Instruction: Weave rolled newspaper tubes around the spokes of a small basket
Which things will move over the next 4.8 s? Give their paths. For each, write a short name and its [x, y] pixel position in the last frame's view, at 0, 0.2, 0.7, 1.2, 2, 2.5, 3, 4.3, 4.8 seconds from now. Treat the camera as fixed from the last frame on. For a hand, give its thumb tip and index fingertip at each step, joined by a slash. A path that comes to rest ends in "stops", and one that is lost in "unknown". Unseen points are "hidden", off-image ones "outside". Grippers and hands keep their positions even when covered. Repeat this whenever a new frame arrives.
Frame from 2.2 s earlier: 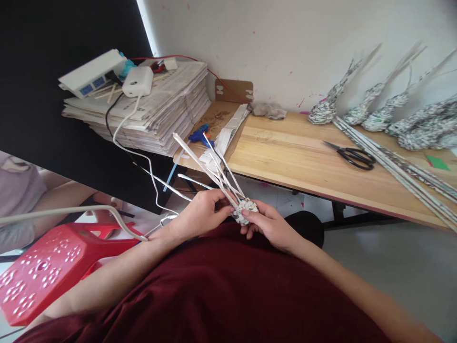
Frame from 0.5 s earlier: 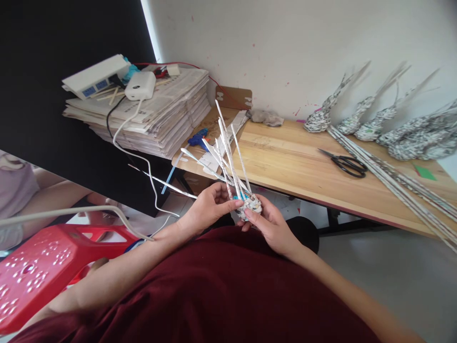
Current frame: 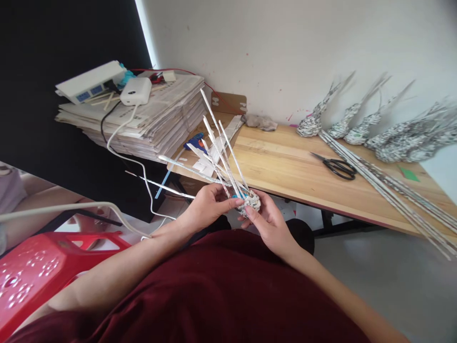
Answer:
small woven newspaper basket with spokes: [248, 201] [253, 199] [255, 200] [252, 201] [247, 202] [240, 205] [203, 193] [146, 178] [150, 177]
blue hot glue gun: [195, 143] [195, 143] [195, 143] [195, 143] [195, 143] [195, 143] [195, 143] [195, 109] [215, 160]
left hand: [244, 200]/[241, 195] [250, 199]/[243, 194] [250, 203]/[249, 193] [250, 202]/[237, 187] [249, 203]/[246, 199] [239, 207]/[238, 203] [197, 196]/[206, 198] [140, 181]/[148, 167] [149, 183]/[151, 165]
right hand: [246, 208]/[248, 193] [244, 211]/[252, 191] [254, 206]/[250, 201] [258, 205]/[248, 206] [253, 207]/[245, 207] [241, 211]/[235, 199] [201, 199]/[201, 181] [200, 110]/[204, 113] [218, 175]/[221, 181]

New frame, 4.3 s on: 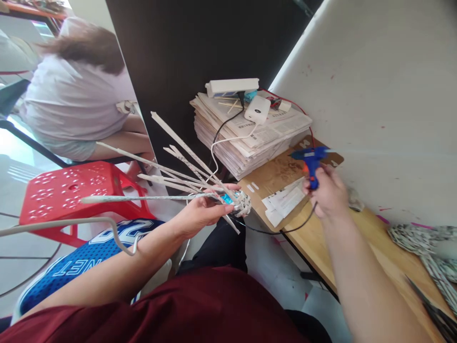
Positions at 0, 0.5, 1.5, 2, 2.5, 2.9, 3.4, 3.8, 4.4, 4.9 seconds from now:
small woven newspaper basket with spokes: [236, 202] [249, 211] [264, 228] [262, 227] [262, 225] [262, 226] [261, 226] [260, 226] [272, 241] [276, 246]
blue hot glue gun: [311, 160] [345, 255] [355, 286] [329, 286] [328, 297] [321, 292] [317, 290] [307, 286] [329, 243] [322, 240]
left hand: [236, 207]/[238, 187] [250, 221]/[253, 196] [265, 239]/[270, 210] [262, 239]/[267, 210] [263, 239]/[267, 210] [262, 239]/[267, 211] [262, 238]/[267, 210] [262, 239]/[266, 215] [280, 253]/[276, 229] [284, 260]/[282, 242]
right hand: [316, 164]/[314, 166] [331, 269]/[319, 267] [324, 293]/[316, 276] [314, 302]/[311, 279] [314, 303]/[314, 288] [312, 300]/[313, 288] [313, 301]/[313, 285] [313, 301]/[307, 284] [292, 258]/[310, 254] [292, 251]/[305, 250]

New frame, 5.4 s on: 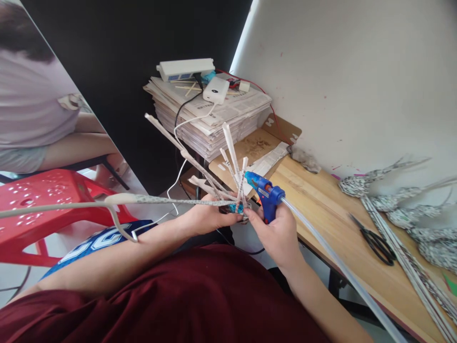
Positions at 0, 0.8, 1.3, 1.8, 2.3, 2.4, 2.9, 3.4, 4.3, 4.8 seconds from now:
small woven newspaper basket with spokes: [240, 211] [189, 158] [205, 174] [245, 196] [253, 209] [255, 210] [265, 214] [270, 217] [267, 222] [269, 221]
blue hot glue gun: [266, 192] [245, 166] [237, 155] [246, 160] stops
left hand: [243, 216]/[246, 209] [191, 161]/[188, 148] [210, 180]/[210, 165] [244, 206]/[245, 191] [247, 218]/[244, 200] [248, 220]/[244, 201] [248, 219]/[243, 211] [257, 225]/[257, 224] [245, 201]/[262, 198] [242, 198]/[242, 201]

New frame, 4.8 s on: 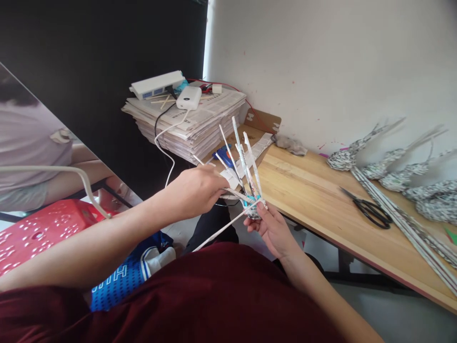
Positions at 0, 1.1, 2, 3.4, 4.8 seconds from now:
left hand: [222, 189]/[226, 193] [239, 204]/[239, 202] [239, 207]/[241, 206] [239, 202]/[236, 206] [242, 208]/[237, 208]
right hand: [258, 203]/[251, 205] [255, 204]/[241, 211] [243, 217]/[243, 212] [243, 214]/[244, 204] [243, 210]/[243, 208]

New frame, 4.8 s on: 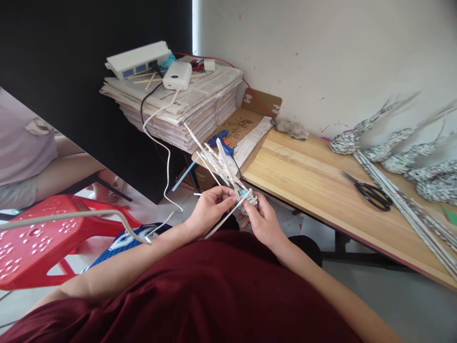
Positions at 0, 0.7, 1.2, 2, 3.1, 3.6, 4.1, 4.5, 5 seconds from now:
small woven newspaper basket with spokes: [246, 199] [243, 203] [244, 204] [255, 196] [269, 195] [270, 194] [269, 198] [269, 201] [264, 203]
left hand: [241, 198]/[236, 198] [237, 204]/[235, 201] [238, 204]/[235, 205] [247, 196]/[240, 199] [267, 193]/[253, 191] [270, 195]/[257, 192] [270, 190]/[264, 190] [271, 190]/[265, 188] [272, 195]/[258, 196]
right hand: [243, 200]/[242, 197] [242, 201]/[241, 200] [243, 202]/[243, 197] [248, 203]/[257, 194] [278, 198]/[275, 192] [263, 204]/[262, 193] [271, 199]/[263, 198] [271, 197]/[260, 202] [259, 204]/[259, 197]

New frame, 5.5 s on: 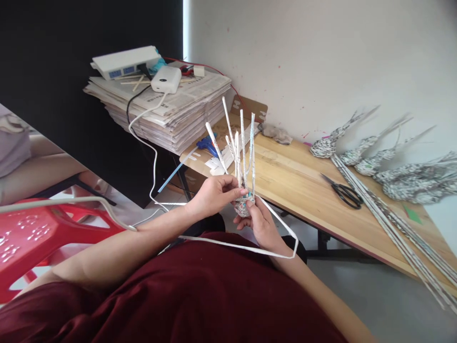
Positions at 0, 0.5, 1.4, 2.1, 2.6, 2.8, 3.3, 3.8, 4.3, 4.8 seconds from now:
small woven newspaper basket with spokes: [243, 204] [246, 200] [246, 203] [244, 206] [243, 207] [243, 207] [239, 207] [238, 208] [239, 215] [236, 210]
left hand: [249, 192]/[240, 197] [233, 199]/[237, 197] [229, 197]/[232, 196] [234, 201]/[232, 200] [234, 201]/[235, 198] [233, 205]/[235, 201] [234, 202]/[230, 202] [232, 201]/[229, 202] [236, 212]/[232, 210] [237, 203]/[227, 204]
right hand: [247, 199]/[240, 199] [248, 198]/[244, 195] [244, 202]/[244, 196] [244, 201]/[242, 201] [245, 201]/[240, 201] [244, 202]/[241, 201] [239, 205]/[237, 200] [239, 206]/[237, 199] [241, 210]/[238, 206] [238, 206]/[238, 201]

